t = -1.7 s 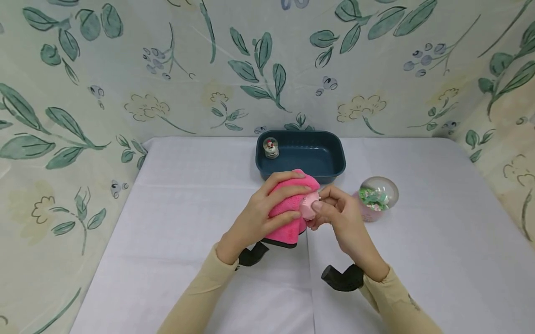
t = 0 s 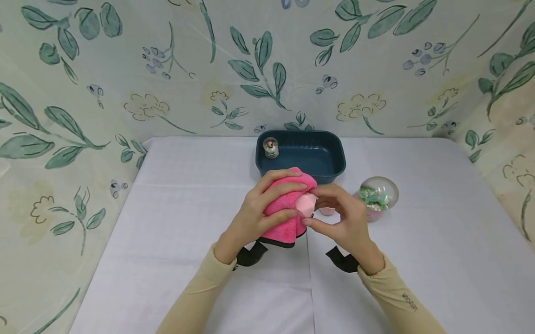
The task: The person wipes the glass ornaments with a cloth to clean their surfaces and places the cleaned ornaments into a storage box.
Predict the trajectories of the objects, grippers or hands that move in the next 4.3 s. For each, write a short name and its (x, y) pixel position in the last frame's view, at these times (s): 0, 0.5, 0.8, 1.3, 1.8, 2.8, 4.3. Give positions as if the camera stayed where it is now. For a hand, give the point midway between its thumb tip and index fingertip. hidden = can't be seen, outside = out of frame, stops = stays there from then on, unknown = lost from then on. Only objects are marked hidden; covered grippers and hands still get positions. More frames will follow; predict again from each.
small snow globe with pink base: (303, 203) (304, 203) (299, 200) (306, 203) (307, 203) (330, 190) (308, 206)
right hand: (314, 207) (313, 200) (308, 205) (313, 201) (317, 198) (329, 192) (310, 209)

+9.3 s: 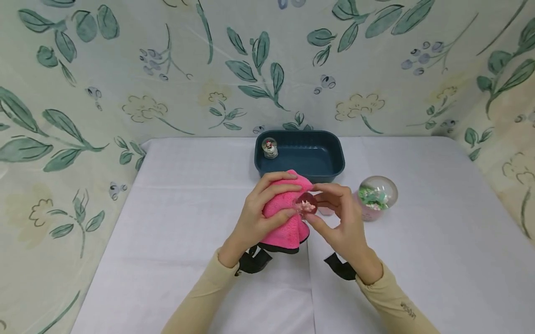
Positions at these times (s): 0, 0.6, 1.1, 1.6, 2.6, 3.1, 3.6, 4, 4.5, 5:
pink cloth with black trim: (283, 212) (285, 211) (283, 213) (284, 213) (280, 216) (292, 214) (288, 209) (285, 209) (281, 210) (268, 206)
small snow globe with pink base: (304, 205) (305, 203) (303, 205) (304, 207) (302, 213) (312, 207) (309, 199) (309, 197) (307, 197) (313, 182)
left hand: (302, 200) (305, 201) (299, 199) (302, 200) (299, 201) (312, 208) (305, 200) (300, 199) (295, 199) (279, 192)
right hand: (313, 202) (313, 205) (310, 201) (313, 210) (309, 219) (321, 207) (311, 198) (315, 192) (317, 190) (320, 174)

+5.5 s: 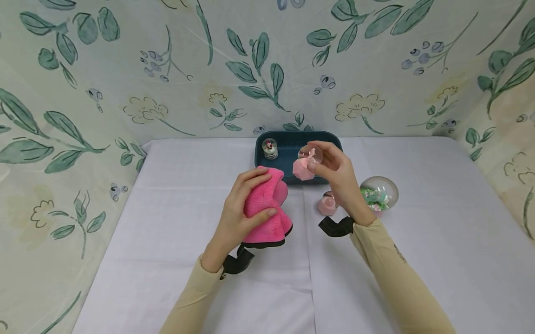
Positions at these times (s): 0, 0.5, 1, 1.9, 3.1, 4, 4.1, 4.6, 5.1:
pink cloth with black trim: (266, 208) (265, 209) (265, 210) (268, 213) (271, 215) stops
small snow globe with pink base: (307, 162) (298, 144) (292, 139) (288, 144) stops
right hand: (313, 153) (304, 133) (298, 130) (292, 137) (293, 140) (324, 122) (328, 122) (346, 143) (341, 179)

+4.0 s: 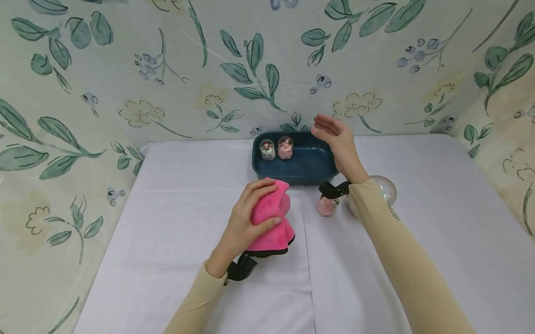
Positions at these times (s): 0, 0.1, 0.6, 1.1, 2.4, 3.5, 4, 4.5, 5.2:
pink cloth with black trim: (271, 218) (271, 218) (270, 218) (270, 218) (270, 219) (274, 215) (288, 211) (290, 213) (282, 211)
small snow globe with pink base: (327, 204) (327, 204) (327, 204) (327, 204) (326, 204) (312, 196) (306, 207) (306, 206) (299, 202)
left hand: (283, 204) (283, 203) (283, 204) (283, 204) (282, 205) (287, 200) (302, 196) (310, 200) (301, 195)
right hand: (320, 122) (324, 122) (342, 143) (338, 179) (332, 206) (325, 192) (312, 204) (314, 203) (309, 205)

